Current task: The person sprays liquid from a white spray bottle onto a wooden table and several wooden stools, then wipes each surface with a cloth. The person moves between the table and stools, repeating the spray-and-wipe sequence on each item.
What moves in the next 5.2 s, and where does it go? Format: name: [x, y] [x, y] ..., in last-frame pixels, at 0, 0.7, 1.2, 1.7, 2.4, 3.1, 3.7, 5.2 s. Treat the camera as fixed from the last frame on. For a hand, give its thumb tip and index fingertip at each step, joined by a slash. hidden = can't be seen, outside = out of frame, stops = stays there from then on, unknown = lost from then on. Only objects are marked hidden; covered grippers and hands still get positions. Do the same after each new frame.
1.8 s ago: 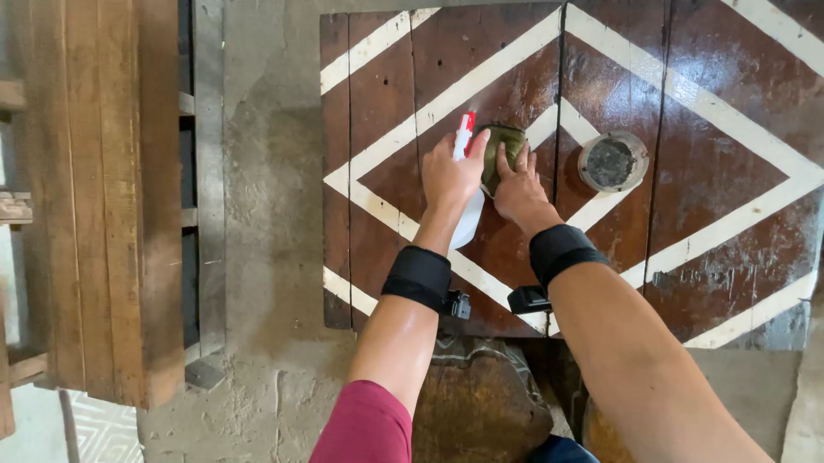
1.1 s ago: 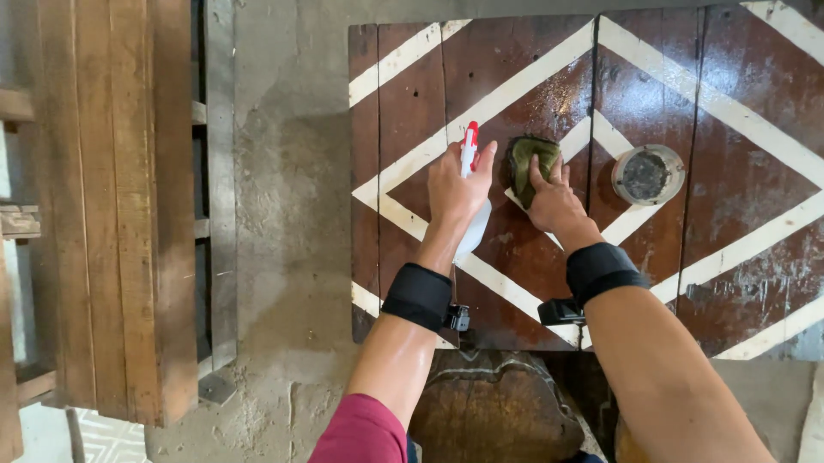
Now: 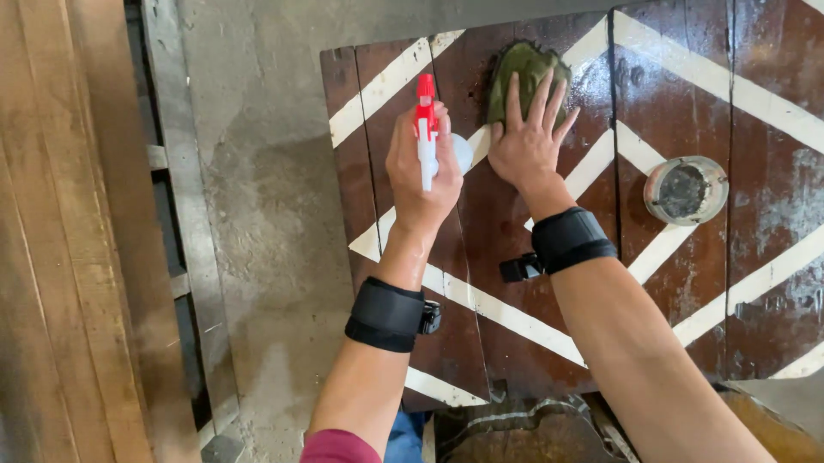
white spray bottle with red nozzle: [435, 147] [453, 91] [415, 132] [402, 142] [417, 140] [384, 149] [386, 169] [306, 201]
olive green and black cloth: [527, 82] [503, 58] [588, 41] [489, 47] [528, 61] [479, 105] [458, 58] [365, 134]
left hand: [444, 118]/[438, 110] [465, 63]/[454, 46] [416, 96]/[413, 91] [403, 111]/[395, 100] [420, 109]/[415, 101] [389, 125]/[376, 109] [390, 155]/[373, 134] [314, 186]/[294, 167]
right hand: [495, 126]/[519, 74] [491, 96]/[495, 43] [560, 69]/[586, 18] [466, 79]/[466, 33] [519, 105]/[517, 52] [453, 148]/[450, 101] [428, 90]/[423, 37] [350, 189]/[323, 149]

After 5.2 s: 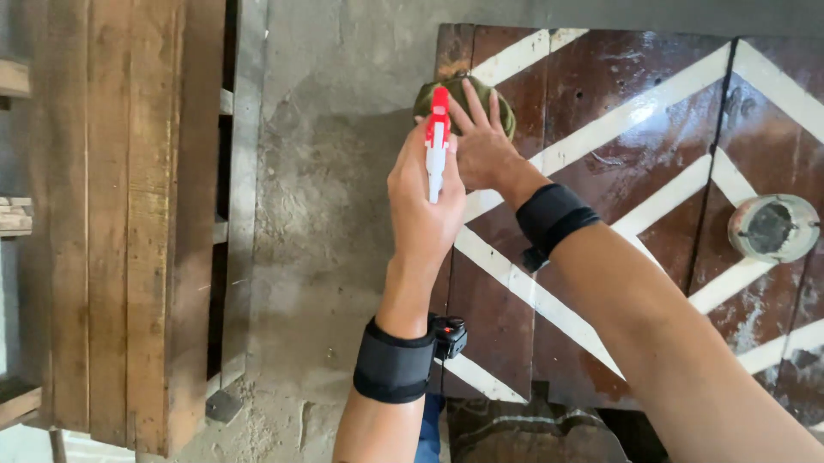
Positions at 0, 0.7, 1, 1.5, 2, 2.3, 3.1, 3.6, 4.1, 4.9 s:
white spray bottle with red nozzle: [438, 154] [590, 200] [589, 186] [518, 198] [458, 232] [446, 224] [432, 251] [533, 270] [570, 275] [450, 328]
olive green and black cloth: [465, 109] [625, 90] [695, 111] [605, 125] [552, 108] [508, 114] [450, 146] [556, 144] [676, 156] [537, 161]
left hand: [450, 141]/[436, 117] [602, 179]/[599, 156] [601, 164]/[604, 145] [527, 179]/[522, 155] [463, 215]/[459, 195] [453, 205]/[450, 187] [438, 231]/[430, 209] [540, 253]/[538, 233] [578, 257]/[578, 240] [452, 308]/[445, 290]
right hand: [435, 162]/[417, 117] [601, 122]/[614, 76] [648, 140]/[688, 98] [561, 149]/[582, 102] [511, 130]/[526, 83] [472, 146]/[472, 103] [434, 190]/[418, 152] [537, 181]/[533, 139] [643, 185]/[666, 142] [504, 190]/[512, 149]

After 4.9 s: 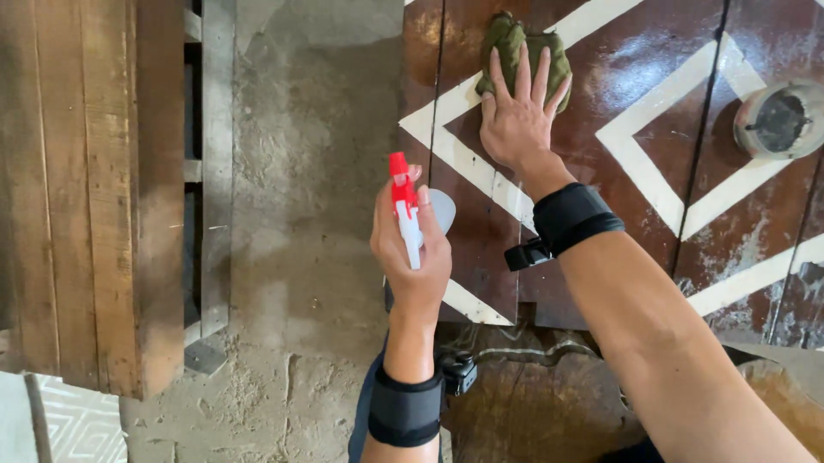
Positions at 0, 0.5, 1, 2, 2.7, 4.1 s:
white spray bottle with red nozzle: [417, 215] [386, 224] [453, 241] [499, 265] [393, 280] [562, 325]
olive green and black cloth: [523, 62] [418, 74] [462, 109] [651, 130] [466, 108] [647, 160]
left hand: [419, 191]/[411, 172] [390, 204]/[380, 183] [459, 222]/[449, 201] [507, 244]/[504, 227] [399, 265]/[385, 244] [570, 309]/[566, 288]
right hand: [487, 97]/[496, 51] [403, 127]/[383, 91] [453, 152]/[438, 112] [605, 161]/[627, 115] [432, 142]/[427, 97] [619, 194]/[628, 149]

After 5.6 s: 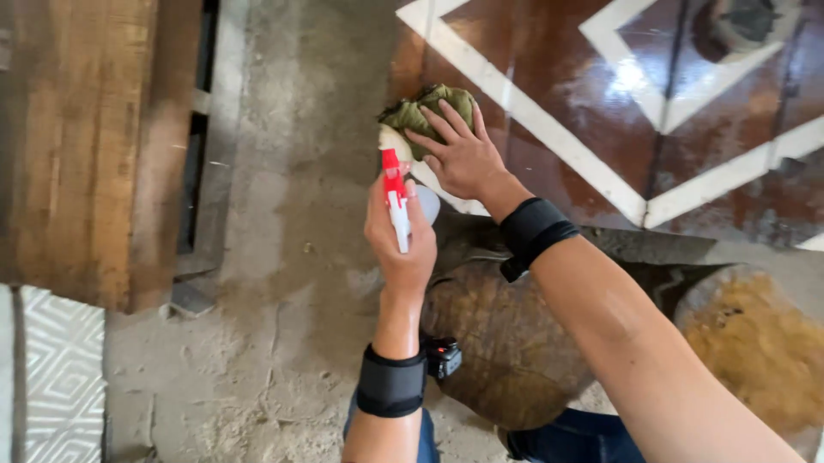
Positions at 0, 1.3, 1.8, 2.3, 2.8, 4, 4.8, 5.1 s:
white spray bottle with red nozzle: [406, 206] [419, 218] [349, 208] [381, 245] [494, 287] [381, 283] [306, 316] [300, 435]
olive green and black cloth: [430, 116] [528, 128] [443, 108] [432, 151] [564, 154] [503, 180] [349, 191] [389, 262]
left hand: [407, 185]/[401, 165] [425, 198]/[417, 176] [351, 186]/[346, 169] [382, 226]/[373, 207] [500, 268]/[491, 243] [382, 263]/[373, 244] [304, 298]/[300, 278] [305, 413]/[300, 381]
right hand: [427, 161]/[408, 132] [488, 160]/[491, 120] [409, 144]/[403, 102] [427, 193]/[412, 163] [544, 185]/[542, 151] [466, 204]/[476, 172] [365, 195]/[360, 191] [428, 250]/[398, 250]

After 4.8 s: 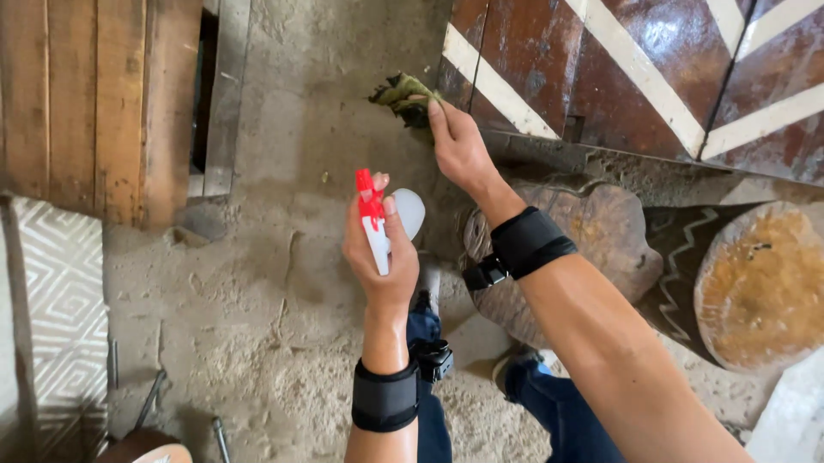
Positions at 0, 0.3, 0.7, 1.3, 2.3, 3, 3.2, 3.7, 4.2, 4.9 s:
white spray bottle with red nozzle: [385, 221] [417, 321] outside hidden hidden hidden hidden hidden hidden hidden
olive green and black cloth: [409, 100] [476, 168] [695, 386] hidden hidden hidden hidden hidden hidden hidden
left hand: [385, 201]/[379, 181] [424, 300]/[417, 270] outside unknown
right hand: [430, 105]/[418, 102] [526, 154]/[483, 158] [712, 404]/[722, 345] outside unknown

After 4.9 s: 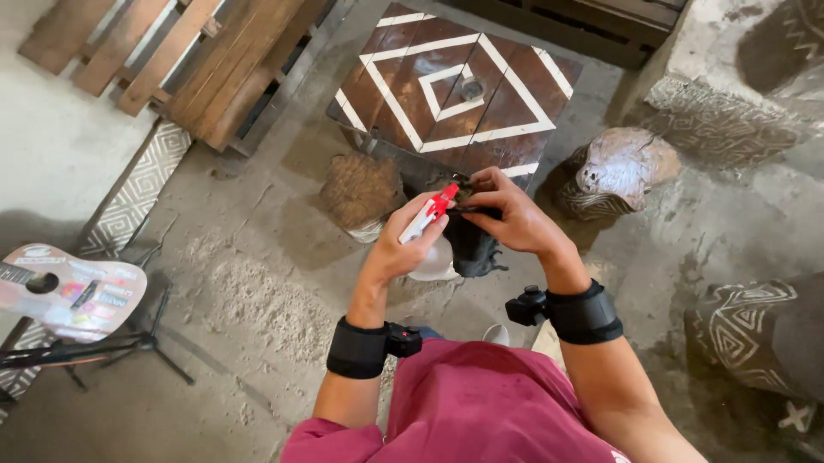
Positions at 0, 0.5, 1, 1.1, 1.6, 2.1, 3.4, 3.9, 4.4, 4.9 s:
white spray bottle with red nozzle: [430, 233] [404, 232] [368, 210] [367, 208] [428, 192] [610, 197] [791, 186] outside [817, 240] outside
olive green and black cloth: [472, 231] [442, 211] [400, 185] [397, 178] [486, 177] [663, 187] [794, 177] outside outside outside
left hand: [445, 221]/[448, 200] [421, 223]/[425, 205] [384, 201]/[387, 175] [385, 199]/[392, 182] [445, 184]/[451, 171] [625, 202]/[634, 178] [814, 170]/outside outside outside outside
right hand: [468, 220]/[461, 205] [450, 203]/[438, 186] [405, 179]/[397, 165] [406, 177]/[400, 162] [492, 159]/[489, 148] [668, 148]/[657, 140] [800, 177]/[762, 137] outside/[816, 201] outside outside

